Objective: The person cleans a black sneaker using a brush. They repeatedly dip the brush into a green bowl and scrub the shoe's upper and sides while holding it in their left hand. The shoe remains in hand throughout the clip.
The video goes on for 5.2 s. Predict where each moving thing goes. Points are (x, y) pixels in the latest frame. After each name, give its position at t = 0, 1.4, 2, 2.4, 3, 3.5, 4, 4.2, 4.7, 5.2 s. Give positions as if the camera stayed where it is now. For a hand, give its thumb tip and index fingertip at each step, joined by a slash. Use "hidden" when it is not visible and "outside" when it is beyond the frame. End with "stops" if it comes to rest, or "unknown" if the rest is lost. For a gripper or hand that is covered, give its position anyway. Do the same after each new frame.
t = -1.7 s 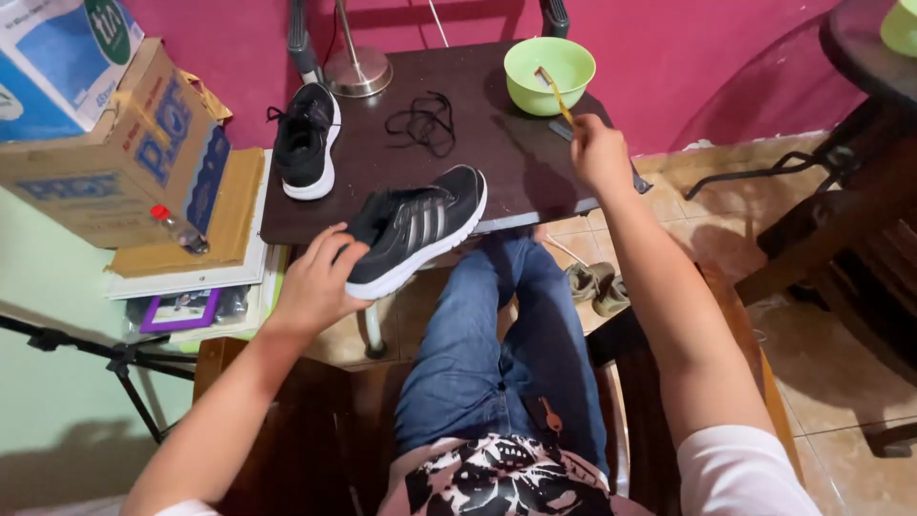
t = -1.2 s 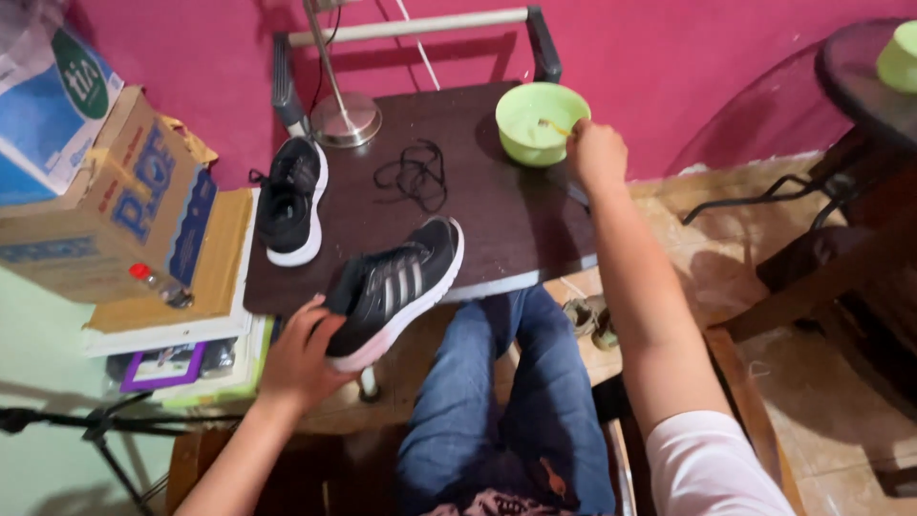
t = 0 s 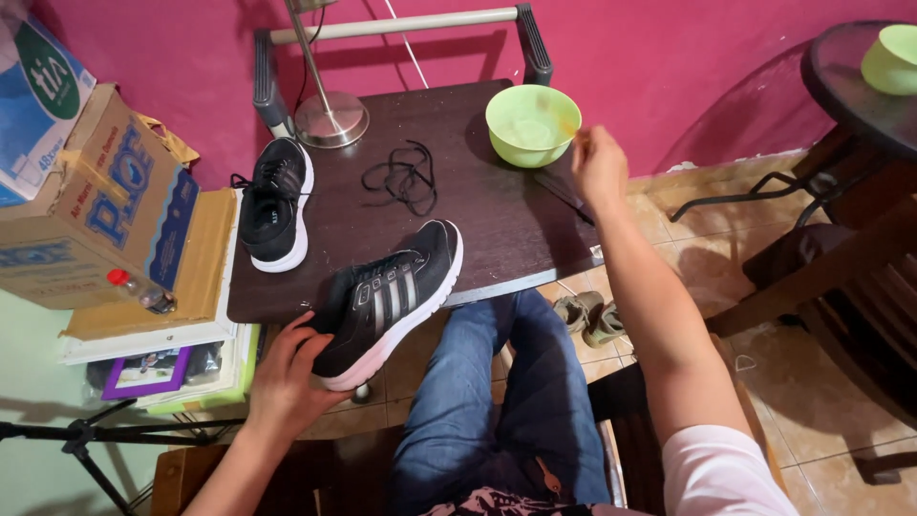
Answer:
black sneaker with silver stripes and no laces: (388, 302) (401, 354) (404, 354) (401, 357) (410, 369) (415, 377) (419, 378) (421, 379) stops
yellow toothbrush: (569, 129) (542, 310) (527, 341) (531, 330) (518, 335) (533, 319) (491, 360) (508, 342) (520, 334) (511, 344)
left hand: (354, 379)/(327, 340) (370, 435)/(327, 410) (373, 436)/(326, 421) (373, 436)/(326, 424) (381, 441)/(341, 432) (379, 443)/(355, 440) (376, 450)/(358, 438) (379, 458)/(364, 435) (375, 459)/(368, 434) (383, 441)/(361, 432)
right hand: (579, 143)/(583, 140) (577, 344)/(562, 321) (562, 363)/(548, 348) (570, 363)/(556, 347) (554, 374)/(541, 355) (565, 359)/(553, 333) (538, 396)/(517, 373) (546, 384)/(531, 362) (553, 372)/(540, 348) (549, 378)/(533, 358)

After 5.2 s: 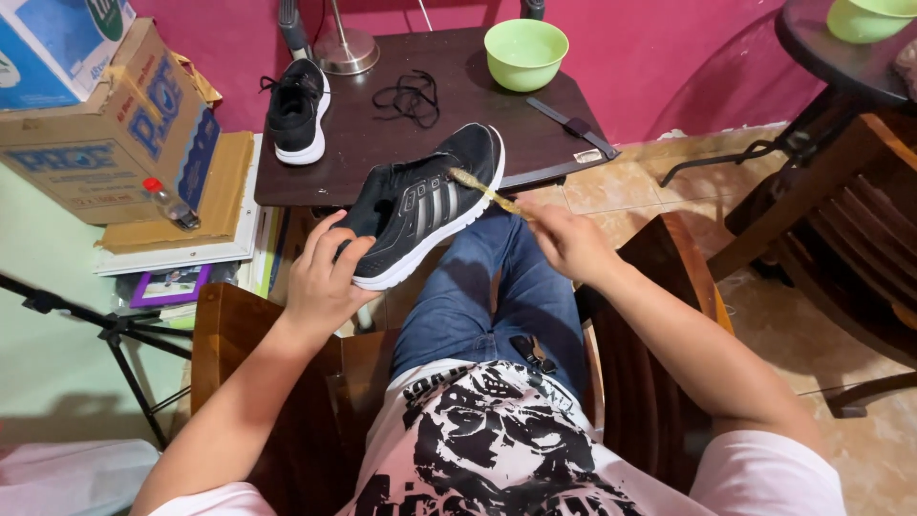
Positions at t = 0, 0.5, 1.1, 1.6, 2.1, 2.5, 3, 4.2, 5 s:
black sneaker with silver stripes and no laces: (426, 204) (407, 191) (411, 199) (410, 198) (409, 197) (412, 194) (429, 205) stops
yellow toothbrush: (497, 198) (511, 179) (498, 194) (504, 189) (504, 195) (499, 189) (507, 183) (485, 207) (476, 213)
left hand: (387, 263)/(370, 237) (385, 271)/(347, 229) (393, 281)/(345, 224) (395, 281)/(346, 222) (394, 280)/(344, 223) (391, 268)/(364, 236) (392, 280)/(375, 249) stops
right hand: (529, 229)/(515, 208) (539, 216)/(529, 193) (530, 228)/(519, 206) (536, 220)/(522, 200) (537, 222)/(525, 203) (527, 224)/(515, 202) (544, 209)/(531, 194) (517, 240)/(501, 223) (515, 247)/(499, 231)

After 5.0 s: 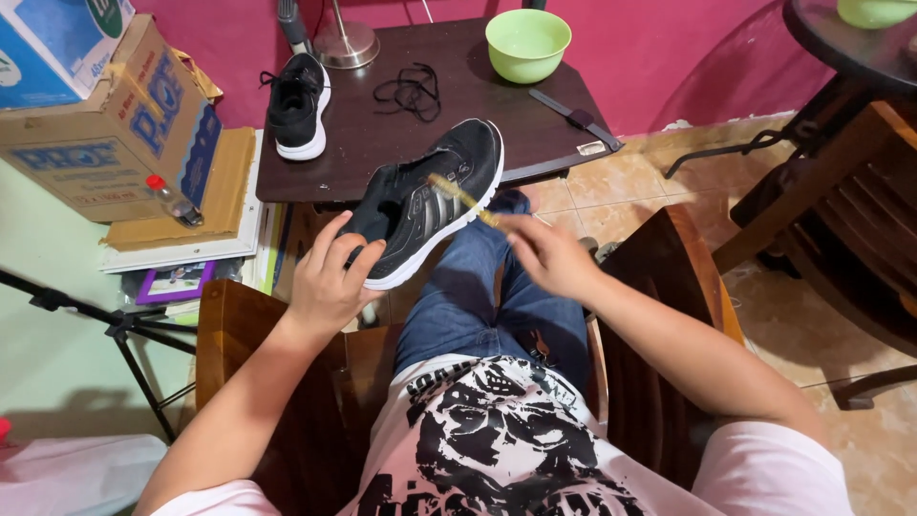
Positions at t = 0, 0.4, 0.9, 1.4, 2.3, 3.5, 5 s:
black sneaker with silver stripes and no laces: (427, 202) (424, 201) (424, 200) (429, 206) (427, 208) (420, 196) (409, 185)
yellow toothbrush: (477, 208) (499, 186) (482, 211) (497, 198) (503, 199) (495, 191) (515, 173)
left hand: (395, 276)/(379, 242) (395, 265)/(378, 239) (393, 265)/(376, 240) (389, 270)/(378, 244) (378, 271)/(384, 247) (390, 265)/(365, 230) (387, 271)/(342, 222)
right hand: (516, 242)/(500, 225) (533, 227)/(520, 205) (527, 239)/(506, 217) (532, 226)/(518, 208) (540, 223)/(524, 208) (537, 224)/(522, 203) (547, 210)/(533, 187)

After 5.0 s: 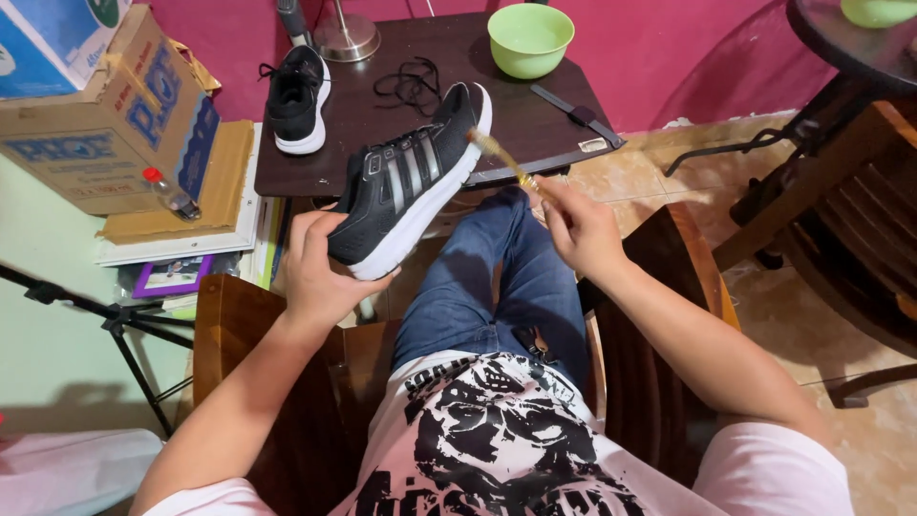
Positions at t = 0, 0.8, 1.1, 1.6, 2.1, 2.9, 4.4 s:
black sneaker with silver stripes and no laces: (410, 181) (416, 195) (418, 193) (413, 192) (408, 187) (419, 187) (433, 199)
yellow toothbrush: (517, 169) (526, 172) (512, 180) (533, 146) (488, 205) (494, 195) (480, 205)
left hand: (387, 268)/(342, 218) (394, 279)/(344, 215) (397, 280)/(348, 218) (394, 277)/(344, 212) (396, 274)/(343, 212) (393, 261)/(367, 231) (399, 269)/(381, 242)
right hand: (549, 207)/(535, 184) (555, 201)/(545, 180) (540, 216)/(529, 191) (558, 190)/(547, 166) (532, 225)/(514, 207) (534, 229)/(517, 206) (521, 235)/(503, 214)

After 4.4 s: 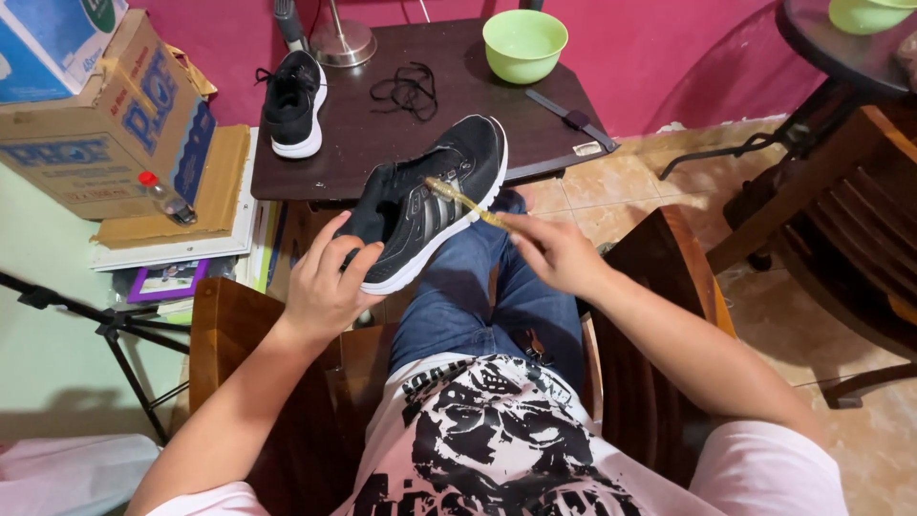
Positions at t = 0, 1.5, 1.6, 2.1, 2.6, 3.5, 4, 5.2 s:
black sneaker with silver stripes and no laces: (430, 204) (408, 206) (411, 206) (414, 203) (417, 200) (415, 203) (421, 205) (427, 204)
yellow toothbrush: (477, 209) (491, 205) (503, 191) (514, 174) (531, 145) (500, 189) (472, 219) (496, 188)
left hand: (396, 273)/(379, 246) (392, 279)/(341, 215) (394, 281)/(344, 219) (396, 281)/(349, 218) (394, 277)/(345, 217) (392, 282)/(361, 235) (397, 278)/(367, 238) (392, 272)/(378, 246)
right hand: (518, 239)/(499, 218) (524, 233)/(509, 213) (533, 219)/(522, 210) (536, 212)/(526, 192) (550, 197)/(543, 173) (536, 223)/(523, 200) (516, 244)/(499, 225) (532, 219)/(518, 202)

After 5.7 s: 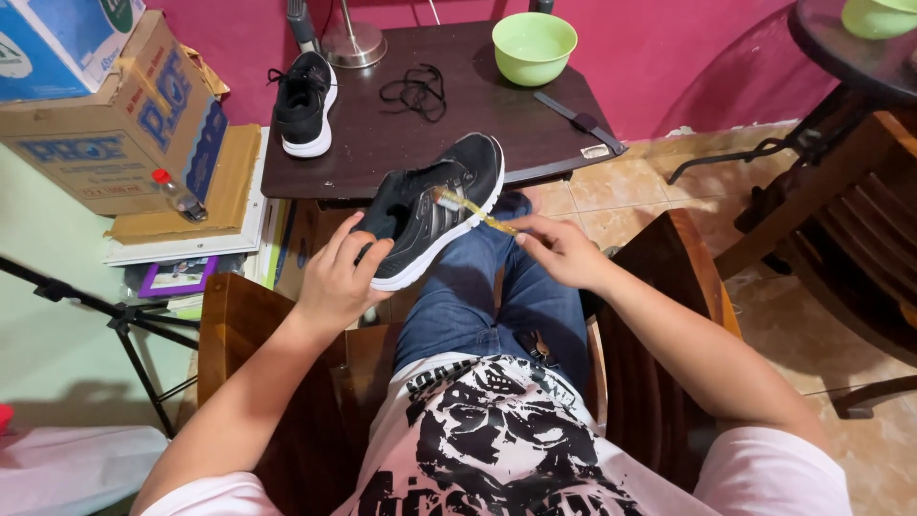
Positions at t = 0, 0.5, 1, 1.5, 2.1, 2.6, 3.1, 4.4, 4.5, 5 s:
black sneaker with silver stripes and no laces: (433, 209) (429, 204) (435, 203) (433, 200) (419, 191) (410, 182) (396, 140) (394, 163) stops
yellow toothbrush: (483, 215) (502, 193) (505, 190) (496, 200) (502, 198) (502, 179) (572, 59) (571, 36) (565, 25) (581, 17)
left hand: (401, 272)/(387, 243) (397, 281)/(386, 239) (396, 285)/(387, 242) (391, 281)/(382, 242) (393, 260)/(371, 228) (399, 257)/(353, 202) (390, 205)/(349, 153) (377, 229)/(345, 178) (380, 226)/(343, 179) (381, 222)/(346, 175)
right hand: (521, 239)/(505, 227) (533, 224)/(518, 209) (539, 222)/(525, 206) (532, 230)/(516, 215) (535, 228)/(522, 214) (526, 203)/(519, 189) (587, 89)/(591, 76) (582, 48)/(579, 39) (579, 47)/(575, 32) (594, 54)/(593, 25)

